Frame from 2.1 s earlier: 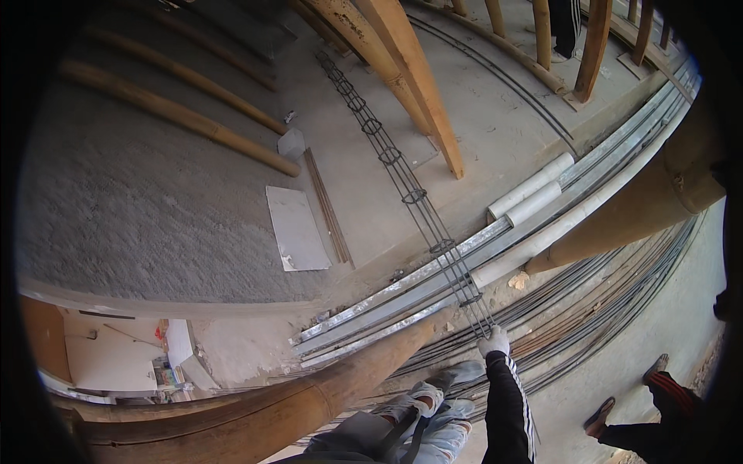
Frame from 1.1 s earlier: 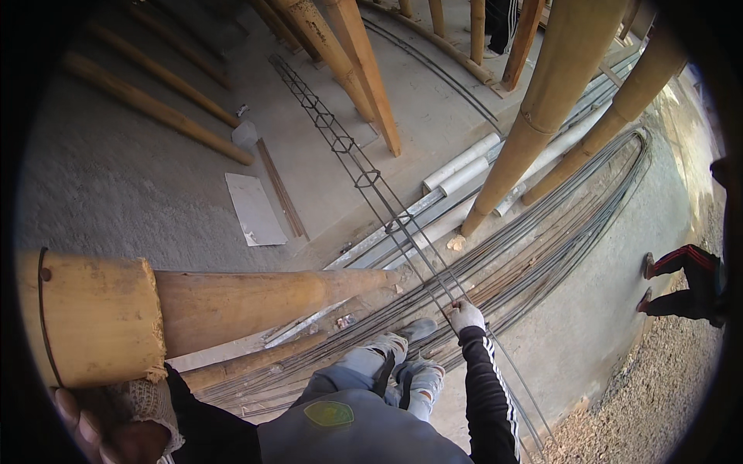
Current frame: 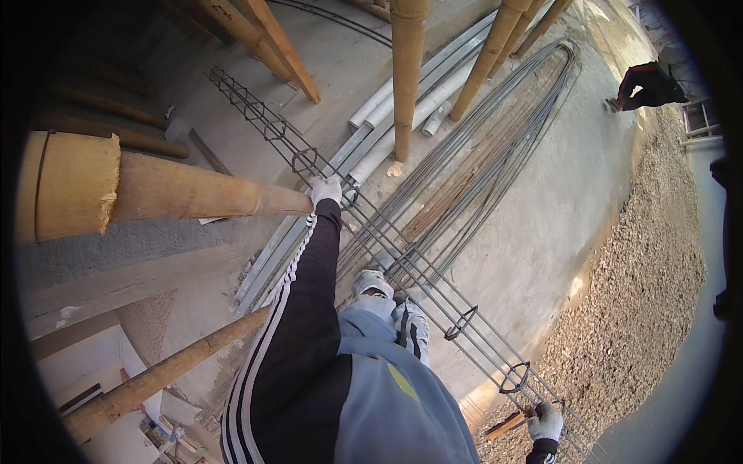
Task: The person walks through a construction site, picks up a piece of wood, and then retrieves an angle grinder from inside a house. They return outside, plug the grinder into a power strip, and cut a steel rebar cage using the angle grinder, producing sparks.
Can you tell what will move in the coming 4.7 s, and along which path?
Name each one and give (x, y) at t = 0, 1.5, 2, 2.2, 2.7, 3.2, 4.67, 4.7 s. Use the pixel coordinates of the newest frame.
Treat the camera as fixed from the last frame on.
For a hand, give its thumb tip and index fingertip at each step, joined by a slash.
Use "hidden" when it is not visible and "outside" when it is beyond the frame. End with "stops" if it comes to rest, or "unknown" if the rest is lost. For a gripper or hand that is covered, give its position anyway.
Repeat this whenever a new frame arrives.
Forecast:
steel rebar cage: (377, 226) (485, 399) (476, 405) (470, 415) (442, 428) (432, 432) (382, 435) (380, 434)
left hand: (333, 178)/(318, 181) (436, 297)/(435, 296) (460, 366)/(456, 363) (457, 373)/(457, 375) (453, 434)/(452, 433) outside (425, 402)/(422, 398) (425, 400)/(422, 394)
right hand: (528, 411)/(539, 414) (515, 458)/(508, 443) (505, 452)/(493, 461) (500, 461)/outside outside outside (360, 459)/(345, 459) (359, 458)/(343, 459)

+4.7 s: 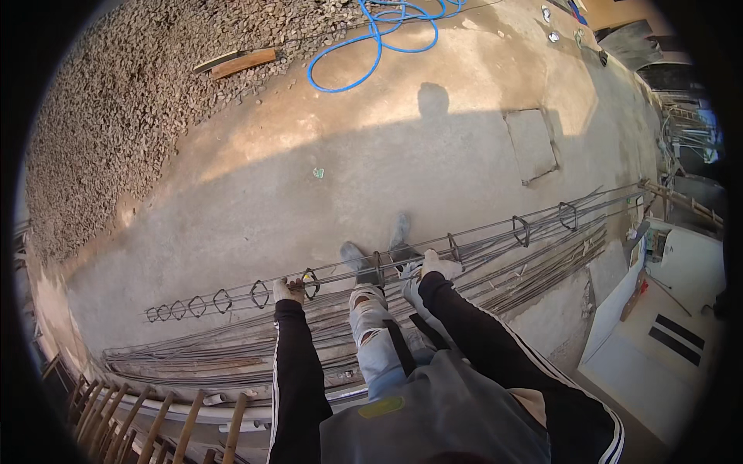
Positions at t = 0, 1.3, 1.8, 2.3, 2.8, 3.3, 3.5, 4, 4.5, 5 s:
steel rebar cage: (362, 271) (487, 183) stops
left hand: (281, 278)/(284, 279) (360, 393)/(344, 390) (361, 297)/(347, 281) (369, 199)/(364, 198) (476, 27)/(471, 28) (504, 50)/(500, 47) (523, 47)/(519, 42) (586, 78)/(586, 79) (555, 143)/(552, 145) (536, 131)/(536, 132)
right hand: (426, 252)/(448, 264) (411, 242)/(422, 240) (482, 232)/(483, 228) (521, 262)/(517, 263) (528, 207)/(523, 207) (574, 171)/(572, 172) (573, 171)/(569, 174) (484, 63)/(481, 65) (454, 42)/(447, 44) (401, 34)/(393, 36)

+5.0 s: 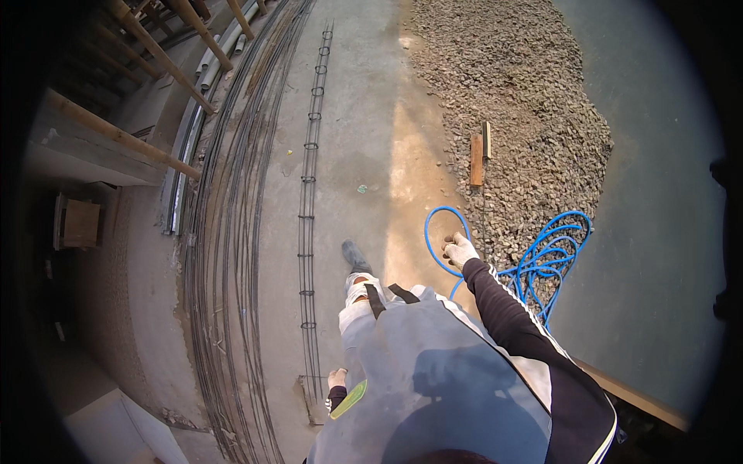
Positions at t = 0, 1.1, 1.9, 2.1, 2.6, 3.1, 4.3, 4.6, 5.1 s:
short wooden plank: (476, 160) (476, 160) (469, 158) (450, 160) (441, 171) (456, 236) (439, 358) (395, 367) (349, 357)
left hand: (341, 370)/(341, 372) (325, 248)/(324, 251) (343, 279)/(343, 280) (354, 270)/(355, 267) (334, 281)/(331, 281) (391, 367)/(391, 370) (406, 432)/(403, 431) (416, 425)/(413, 425) (419, 425)/(420, 424)
right hand: (445, 246)/(446, 242) (473, 189)/(484, 192) (464, 171)/(474, 174) (450, 162)/(451, 174) (450, 172)/(453, 176) (487, 244)/(492, 240) (442, 367)/(448, 354) (394, 375)/(401, 360) (354, 363)/(353, 349)

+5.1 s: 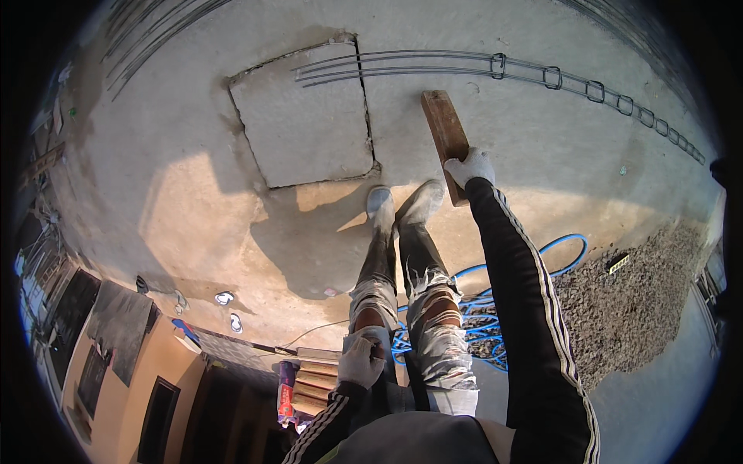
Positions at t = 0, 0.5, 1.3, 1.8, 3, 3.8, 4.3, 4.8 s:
short wooden plank: (449, 146) (448, 145) (458, 191) (491, 272) (464, 319) outside hidden outside
left hand: (383, 348)/(376, 343) (379, 346)/(374, 340) (378, 334)/(368, 328) (308, 295)/(313, 287) outside unknown
right hand: (449, 162)/(468, 155) (452, 168)/(471, 157) (462, 206)/(478, 202) (494, 293)/(504, 293) (476, 359)/(459, 350) outside unknown

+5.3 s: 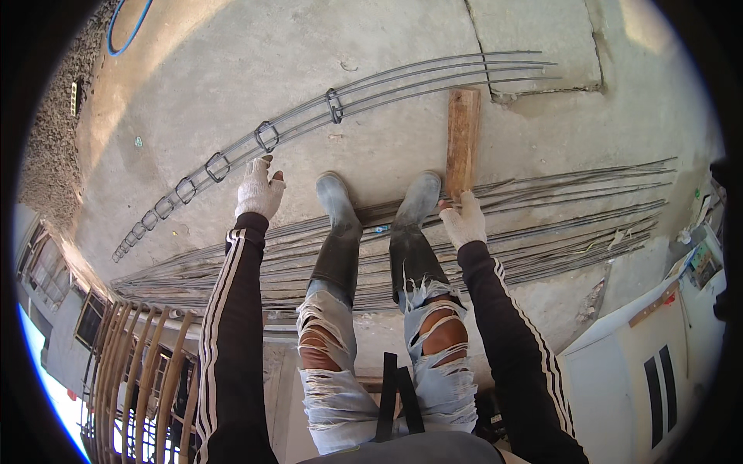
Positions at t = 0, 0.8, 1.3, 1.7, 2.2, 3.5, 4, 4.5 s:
steel rebar cage: (209, 174) (217, 173) (209, 186) (203, 189) (217, 179) (214, 149) (214, 140) (209, 139)
short wooden plank: (462, 146) (449, 136) (449, 136) (447, 121) (382, 92) (387, 98) stops
left hand: (280, 176)/(268, 160) (317, 122)/(305, 124) (306, 143)/(290, 146) (303, 142)/(294, 123) (340, 121)/(327, 122) (307, 85)/(311, 68) (308, 81)/(306, 54) (298, 246)/(284, 227)
right hand: (441, 207)/(454, 199) (350, 217)/(353, 206) (452, 168)/(476, 169) (447, 163)/(467, 150) (387, 151)/(403, 138) (330, 274)/(326, 240) (335, 253)/(339, 230) (356, 246)/(357, 234)

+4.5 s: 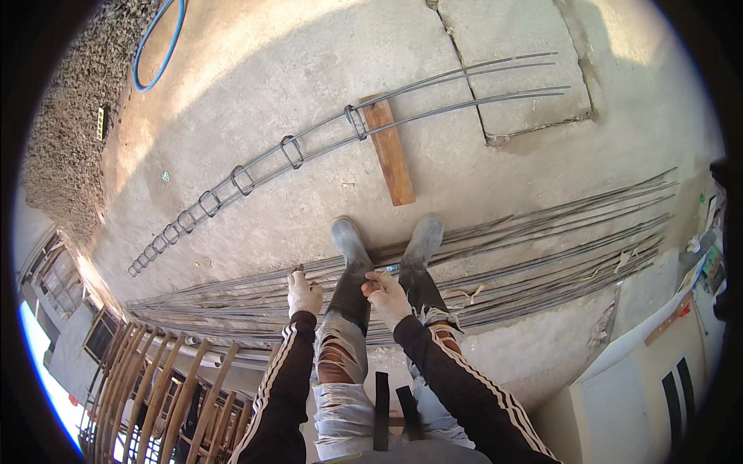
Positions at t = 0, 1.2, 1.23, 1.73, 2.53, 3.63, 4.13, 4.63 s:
left hand: (314, 286)/(301, 269) (241, 376)/(235, 356) (241, 374)/(235, 355) (251, 377)/(253, 361) (319, 406)/(317, 392) (190, 353)/(191, 345) (379, 331)/(365, 315) (573, 181)/(550, 176)
right hand: (364, 287)/(366, 276) (483, 417)/(484, 408) (479, 417)/(480, 407) (484, 410)/(485, 398) (634, 270)/(627, 258) (542, 380)/(542, 368) (648, 371)/(653, 364) unknown

